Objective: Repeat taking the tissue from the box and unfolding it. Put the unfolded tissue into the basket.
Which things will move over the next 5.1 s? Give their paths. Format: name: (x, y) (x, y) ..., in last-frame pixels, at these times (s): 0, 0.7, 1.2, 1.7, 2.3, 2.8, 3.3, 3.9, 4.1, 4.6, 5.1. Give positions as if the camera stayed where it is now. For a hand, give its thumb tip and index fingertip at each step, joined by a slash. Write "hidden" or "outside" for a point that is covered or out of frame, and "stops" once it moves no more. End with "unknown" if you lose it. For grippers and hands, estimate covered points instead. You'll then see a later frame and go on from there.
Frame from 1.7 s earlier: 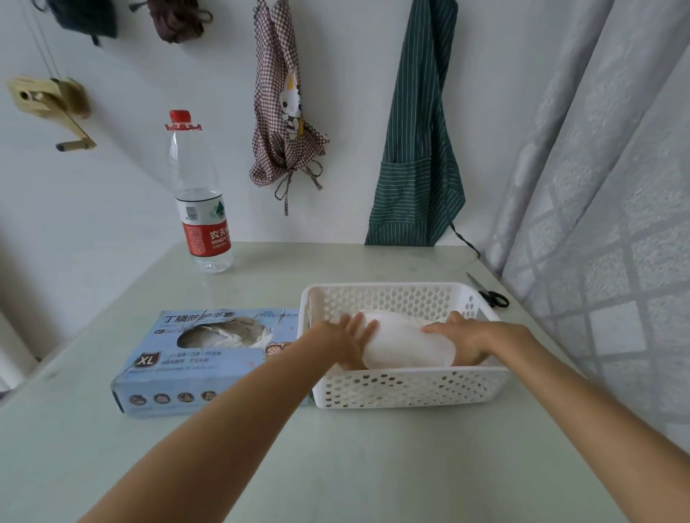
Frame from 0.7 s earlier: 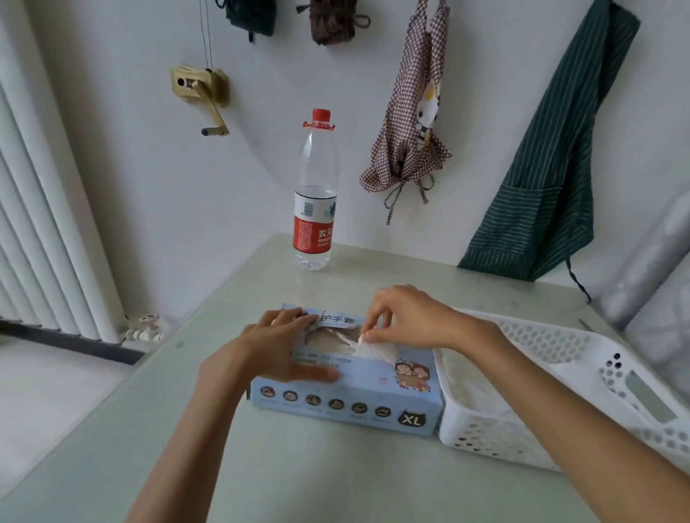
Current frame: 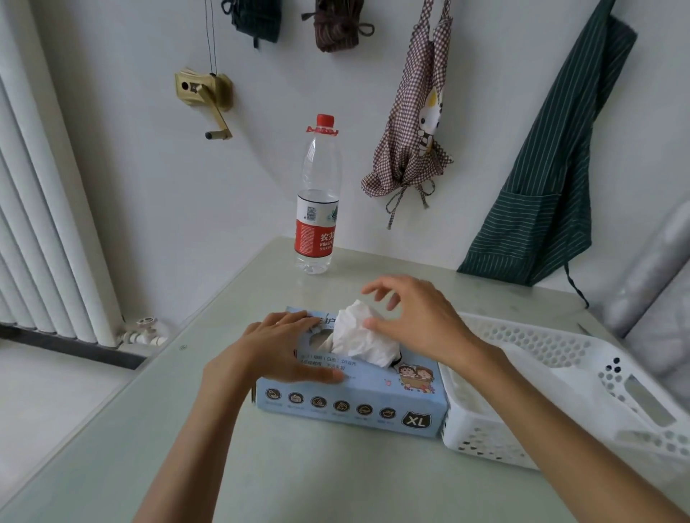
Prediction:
white disposable glove: (362, 336) (359, 332) (355, 325) (361, 324) (403, 278) (582, 294) (650, 299) (549, 373) (554, 385) (543, 385) (526, 390)
left hand: (339, 373)/(322, 314) (337, 325)/(328, 309) (333, 304)/(337, 306) (340, 292)/(340, 291) (406, 247)/(384, 226) (502, 239)/(489, 252) (505, 269)/(498, 268) (493, 317)/(486, 317) (505, 329)/(502, 321) (518, 414)/(492, 350) (490, 354)/(490, 328)
right hand: (359, 320)/(361, 295) (362, 313)/(376, 317) (369, 300)/(370, 298) (369, 304)/(364, 287) (416, 218)/(399, 219) (599, 235)/(568, 251) (677, 230)/(673, 232) (594, 345)/(596, 344) (594, 348)/(598, 339) (542, 410)/(537, 361) (550, 373)/(537, 341)

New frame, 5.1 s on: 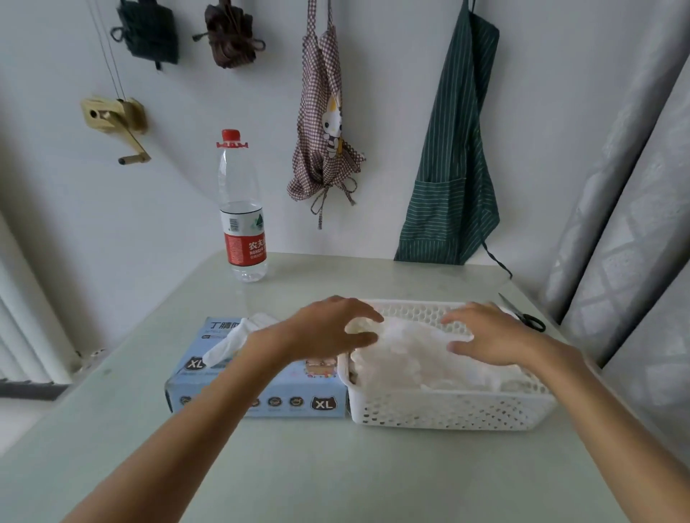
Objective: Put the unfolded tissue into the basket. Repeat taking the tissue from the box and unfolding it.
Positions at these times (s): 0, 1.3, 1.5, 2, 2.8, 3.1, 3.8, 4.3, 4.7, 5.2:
white disposable glove: (239, 338) (258, 315) (263, 321) (279, 311) (287, 298) (283, 265) (403, 266) (391, 255) (387, 265) (434, 357)
left hand: (378, 334)/(384, 310) (244, 289)/(246, 289) (270, 298)/(265, 279) (275, 304)/(268, 277) (280, 293)/(288, 263) (275, 245)/(268, 234) (364, 216)/(364, 226) (349, 210)/(358, 228) (355, 206)/(358, 213) (435, 309)/(423, 301)
right hand: (441, 343)/(435, 316) (286, 289)/(291, 288) (285, 286)/(289, 291) (290, 258)/(299, 279) (294, 283)/(286, 270) (315, 216)/(314, 215) (440, 164)/(436, 178) (427, 164)/(428, 179) (438, 211)/(436, 225) (489, 309)/(492, 310)

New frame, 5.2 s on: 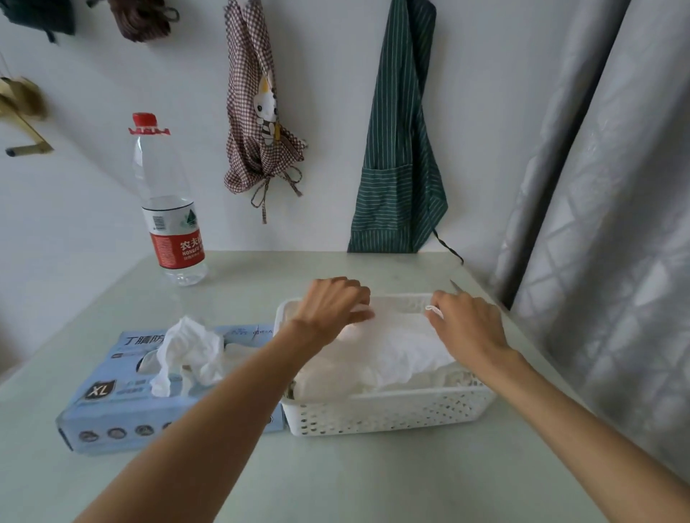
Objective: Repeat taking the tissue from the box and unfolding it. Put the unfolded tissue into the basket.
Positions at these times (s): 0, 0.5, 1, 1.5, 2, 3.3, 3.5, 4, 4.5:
white disposable glove: (383, 350) (378, 356) (350, 367) stops
white disposable glove: (192, 354) (192, 354) (192, 354) (192, 354) (175, 344) (243, 338) (254, 317) (252, 313) (261, 340)
left hand: (377, 303)/(367, 294) (359, 368)/(366, 322) (357, 379)/(355, 317) (210, 299)/(223, 294) (174, 327)/(174, 326) (257, 317)/(260, 309) (282, 336)/(256, 278) (223, 284)/(239, 294) (241, 307)/(257, 317)
right hand: (432, 298)/(436, 299) (389, 355)/(383, 322) (395, 377)/(386, 328) (300, 307)/(295, 308) (212, 315)/(221, 313) (287, 300)/(278, 300) (291, 289)/(281, 288) (336, 314)/(325, 305) (290, 335)/(286, 315)

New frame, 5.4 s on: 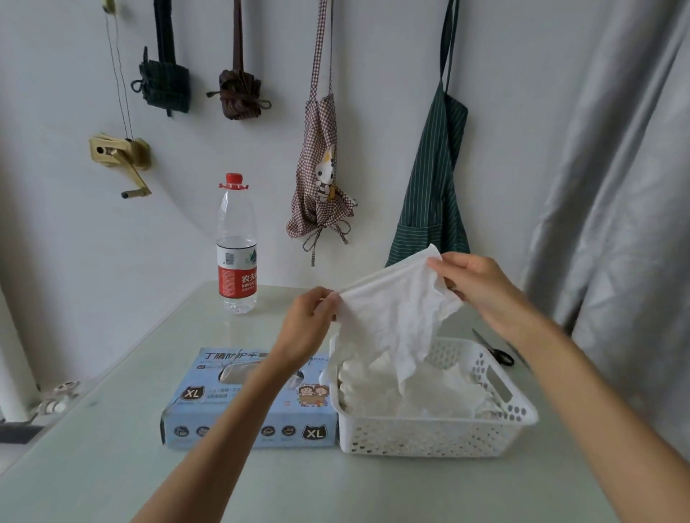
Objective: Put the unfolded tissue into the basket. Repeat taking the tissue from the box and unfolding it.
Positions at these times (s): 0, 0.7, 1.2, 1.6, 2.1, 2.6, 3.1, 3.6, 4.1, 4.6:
white disposable glove: (397, 311) (407, 378) (413, 391) (417, 381) (402, 390) stops
white disposable glove: hidden hidden hidden hidden hidden hidden (235, 372) (242, 342) (258, 357) (257, 367)
left hand: (336, 294)/(345, 306) (382, 335)/(380, 333) (401, 348)/(398, 331) (414, 399)/(397, 356) (391, 390)/(381, 360) (324, 345)/(329, 337) (233, 397)/(225, 351) (233, 397)/(229, 356) (232, 356)/(231, 352) (239, 375)/(245, 342)
right hand: (425, 261)/(420, 274) (458, 341)/(459, 346) (466, 360)/(464, 350) (434, 395)/(424, 365) (454, 384)/(444, 360) (398, 389)/(397, 403) (229, 367)/(224, 349) (267, 314)/(269, 314) (266, 382)/(269, 343) (273, 377)/(278, 362)

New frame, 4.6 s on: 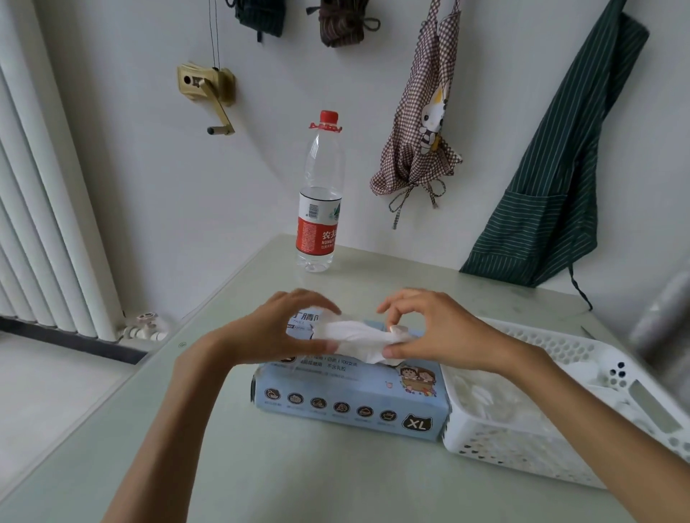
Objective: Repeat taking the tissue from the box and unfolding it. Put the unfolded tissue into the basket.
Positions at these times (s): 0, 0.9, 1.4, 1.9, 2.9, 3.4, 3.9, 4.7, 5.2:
white disposable glove: (361, 339) (410, 336) (486, 308) (509, 283) (579, 286) (553, 382) (560, 392) (548, 394) (548, 394)
white disposable glove: hidden (330, 324) (339, 327) (396, 344) stops
left hand: (342, 345)/(344, 307) (324, 334)/(336, 308) (329, 338)/(336, 330) (540, 289)/(474, 248) (485, 215)/(472, 210) (512, 323)/(508, 318) (542, 405)/(536, 350) (502, 404)/(500, 399) (374, 306)/(379, 299)
right hand: (379, 353)/(389, 337) (454, 321)/(442, 312) (523, 248)/(518, 239) (505, 227)/(508, 234) (670, 235)/(658, 234) (613, 354)/(618, 355) (565, 398)/(550, 356) (567, 420)/(563, 410) (494, 349)/(492, 353)

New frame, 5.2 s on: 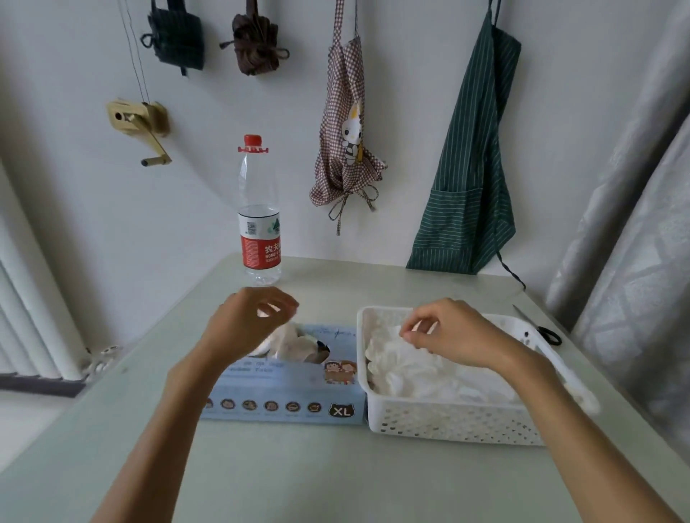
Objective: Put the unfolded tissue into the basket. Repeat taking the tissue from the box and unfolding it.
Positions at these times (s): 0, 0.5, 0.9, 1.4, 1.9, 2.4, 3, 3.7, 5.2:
white disposable glove: (286, 344) (246, 335) (243, 326) (260, 296) (334, 271) (437, 268) (429, 258) (459, 364) (429, 375)
left hand: (294, 310)/(300, 304) (234, 324)/(228, 325) (232, 306)/(237, 301) (259, 322)/(255, 284) (310, 303)/(306, 255) (384, 270)/(384, 270) (350, 213)/(357, 208) (437, 314)/(435, 303) (290, 305)/(305, 292)
right hand: (399, 335)/(398, 339) (263, 320)/(283, 309) (294, 338)/(300, 296) (280, 284)/(284, 283) (359, 225)/(349, 227) (481, 199)/(471, 206) (501, 224)/(495, 251) (519, 336)/(518, 316) (385, 334)/(379, 335)

